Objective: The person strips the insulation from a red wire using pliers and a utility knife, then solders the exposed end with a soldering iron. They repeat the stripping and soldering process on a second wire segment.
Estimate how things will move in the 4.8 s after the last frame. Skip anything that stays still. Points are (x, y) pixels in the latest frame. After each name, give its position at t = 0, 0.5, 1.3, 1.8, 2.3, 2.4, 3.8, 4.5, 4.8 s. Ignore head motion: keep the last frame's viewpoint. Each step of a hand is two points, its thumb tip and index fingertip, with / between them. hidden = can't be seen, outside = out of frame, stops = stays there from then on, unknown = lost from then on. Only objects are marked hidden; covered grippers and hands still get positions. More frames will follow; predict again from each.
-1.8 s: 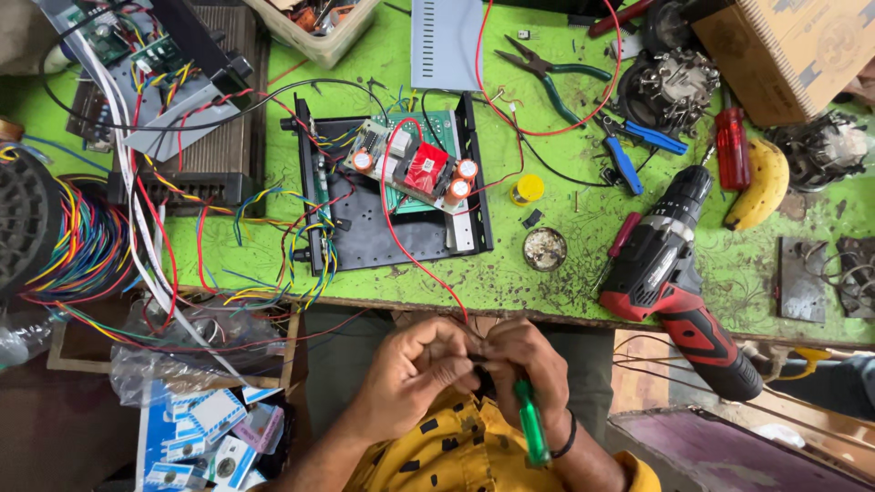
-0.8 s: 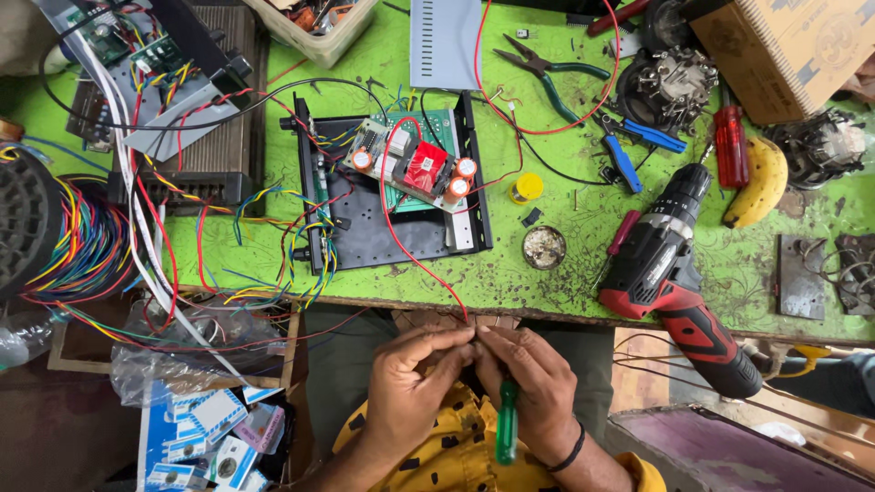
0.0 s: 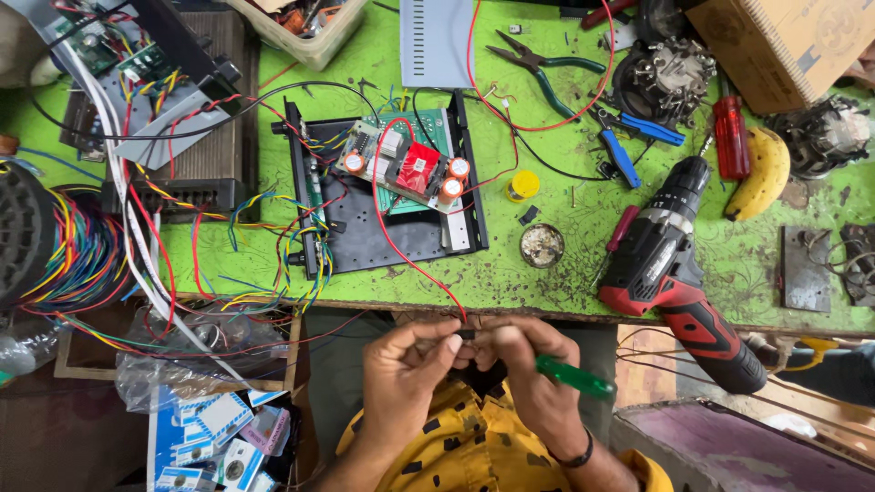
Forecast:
green-handled screwdriver: (561, 372) (554, 421) (540, 411) (541, 413) (541, 408) (533, 413) (540, 406) stops
right hand: (508, 337)/(493, 331) (499, 373)/(498, 349) (483, 356)/(490, 346) (482, 354)/(500, 353) (483, 351)/(498, 351) (477, 352)/(491, 348) (480, 353)/(495, 352) (481, 360)/(492, 355) (480, 361)/(495, 361)

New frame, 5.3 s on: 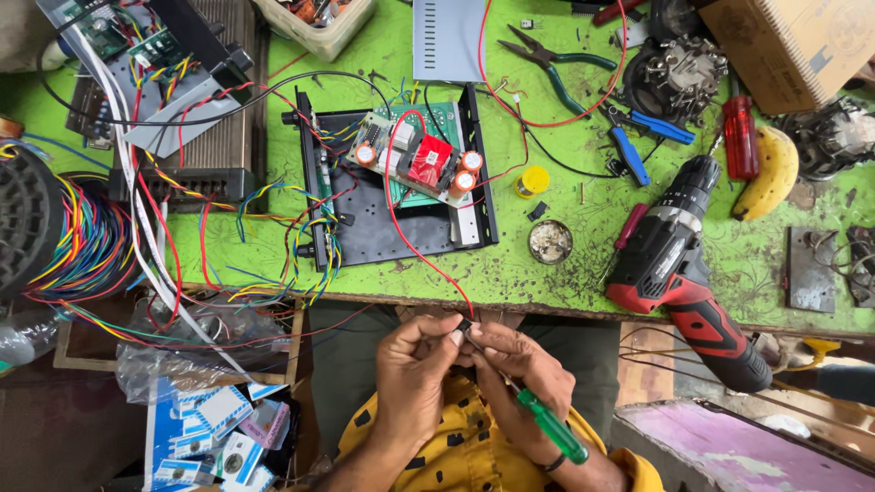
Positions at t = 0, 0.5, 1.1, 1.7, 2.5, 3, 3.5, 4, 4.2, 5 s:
green-handled screwdriver: (539, 413) (540, 412) (532, 406) (566, 404) (557, 366) (533, 391) (610, 253) (556, 211) (548, 209) (559, 344)
small black wired connector: (463, 325) (464, 324) (460, 325) (481, 336) (487, 336) (470, 324) (485, 338) (472, 341) (475, 342) (478, 362)
left hand: (455, 335)/(457, 325) (456, 335)/(457, 324) (453, 335)/(454, 325) (470, 345)/(470, 339) (472, 339)/(475, 333) (461, 333)/(463, 327) (477, 345)/(488, 337) (462, 346)/(475, 340) (467, 348)/(477, 341) (484, 370)/(483, 346)
right hand: (479, 355)/(492, 351) (480, 347)/(496, 352) (475, 347)/(490, 347) (490, 356)/(496, 342) (489, 347)/(489, 338) (498, 343)/(496, 322) (608, 247)/(595, 231) (565, 215)/(559, 193) (554, 215)/(555, 197) (498, 350)/(494, 359)

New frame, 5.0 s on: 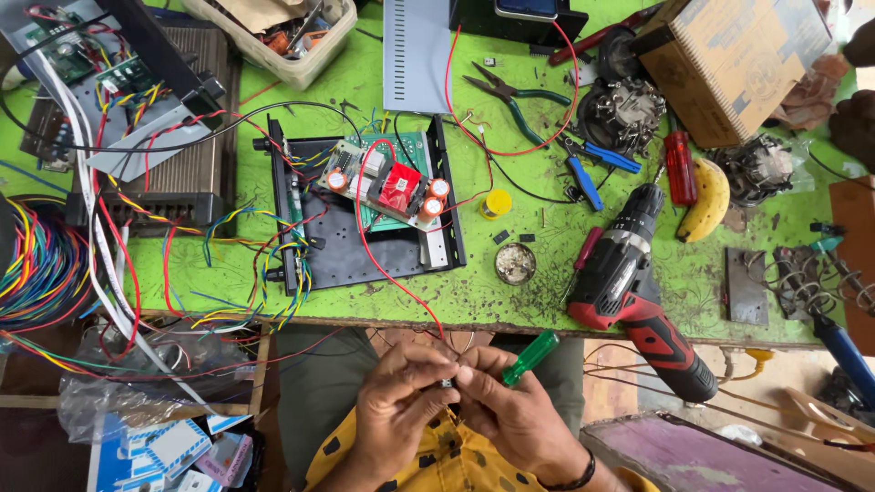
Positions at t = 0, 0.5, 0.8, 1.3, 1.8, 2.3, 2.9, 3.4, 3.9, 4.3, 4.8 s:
green-handled screwdriver: (525, 362) (570, 176) (559, 170) (592, 144) (600, 182) (559, 167) (567, 201) stops
yellow soldering iron: hidden hidden hidden outside outside outside outside outside outside outside (718, 387)
small black wired connector: (447, 383) (435, 356) (432, 352) (431, 352) (438, 363) (448, 372) (443, 364) (452, 375) (440, 379) (461, 363) (459, 304)
left hand: (453, 391)/(452, 366) (427, 358)/(434, 341) (427, 352)/(437, 343) (427, 353)/(438, 336) (435, 354)/(437, 346) (444, 367)/(439, 364) (441, 364)/(444, 345) (449, 373)/(454, 360) (442, 369)/(444, 374) (447, 359)/(455, 354) (450, 311)/(454, 299)
right hand: (467, 370)/(463, 380) (590, 201)/(595, 190) (580, 193)/(588, 184) (636, 211)/(617, 162) (624, 165)/(618, 164) (581, 147)/(580, 140) (608, 181)/(622, 170) (818, 413)/(789, 401) (776, 422)/(763, 402) (838, 196)/(860, 188) (828, 396)/(845, 386)

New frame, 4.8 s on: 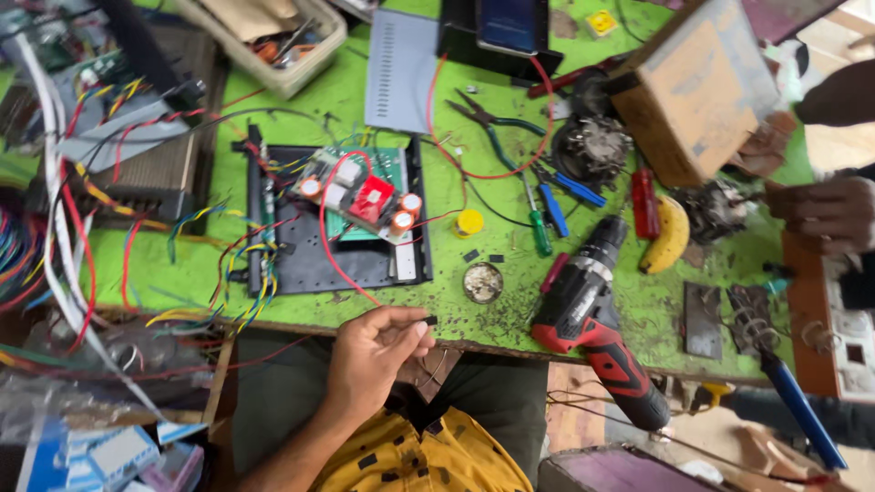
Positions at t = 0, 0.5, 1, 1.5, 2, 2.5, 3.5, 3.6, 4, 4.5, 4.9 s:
yellow soldering iron: (668, 416) (536, 438) (513, 427) (512, 425) (511, 420) (508, 419) (502, 422) stops
right hand: (778, 434)/(793, 424) (560, 468)/(565, 448) (529, 444)/(539, 434) (530, 445)/(538, 433) (530, 441)/(537, 428) (524, 441)/(532, 432) (512, 445)/(524, 434) stops

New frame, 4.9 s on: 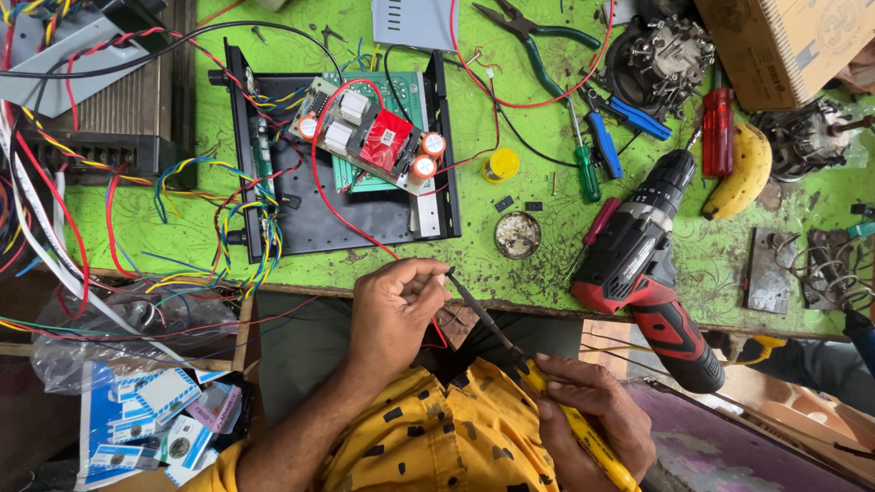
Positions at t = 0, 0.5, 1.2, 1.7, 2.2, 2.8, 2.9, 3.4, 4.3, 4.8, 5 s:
yellow soldering iron: (535, 380) (535, 380) outside outside hidden hidden hidden hidden hidden hidden hidden
small black wired connector: (448, 271) (449, 272) (433, 288) (452, 320) (470, 352) (479, 368) (479, 369) (473, 356) (463, 334) (461, 344) (458, 348)
left hand: (445, 279)/(446, 271) (445, 281)/(446, 271) (420, 296)/(425, 286) (435, 324)/(443, 312) (455, 360)/(468, 349) (453, 384)/(470, 370) (453, 385)/(470, 370) (445, 380)/(470, 373) (449, 343)/(456, 336) (450, 362)/(455, 352) (446, 370)/(450, 363)
right hand: (541, 398)/(555, 393) (538, 395)/(552, 388) outside outside (712, 424)/(727, 398) (487, 388)/(492, 369) (486, 390)/(491, 372) (475, 402)/(477, 384) (472, 357)/(483, 332) (471, 354)/(474, 335) (466, 350)/(472, 340)

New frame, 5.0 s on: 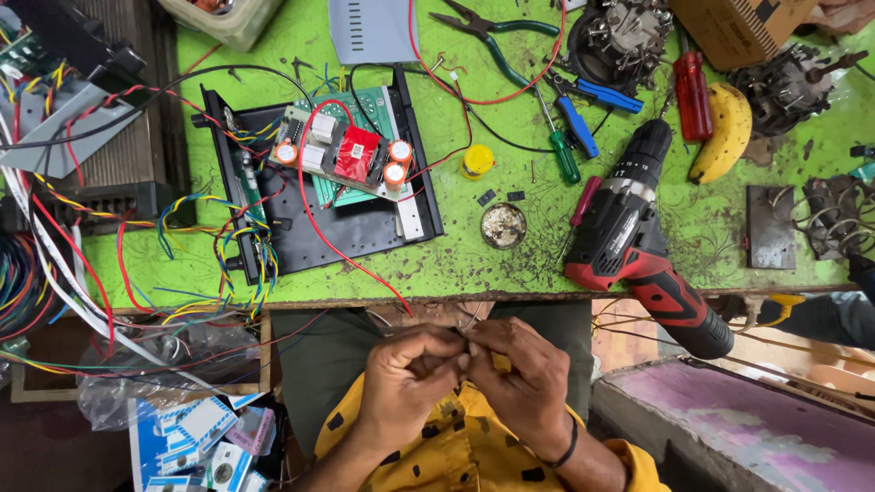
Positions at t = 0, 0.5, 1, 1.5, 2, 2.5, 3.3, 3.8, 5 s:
green-handled screwdriver: (561, 149) (561, 149) (561, 149) (561, 149) (561, 149) (561, 149) (610, 277) (474, 360) (445, 352)
small black wired connector: (466, 344) (455, 336) (455, 334) (449, 328) (455, 328) (446, 333) (405, 284) (406, 288) (394, 297)
left hand: (458, 367)/(461, 360) (449, 355)/(448, 344) (452, 363)/(456, 341) (441, 331)/(453, 313) (447, 336)/(456, 311) (439, 341)/(447, 321) (396, 291)/(406, 277) (397, 294)/(404, 280) (393, 313)/(391, 305)
right hand: (473, 345)/(476, 334) (469, 353)/(471, 334) (460, 358)/(472, 344) (495, 345)/(481, 342) (466, 342)/(468, 327) (492, 319)/(494, 314) (593, 297)/(607, 288) (470, 366)/(473, 328) (444, 364)/(446, 330)

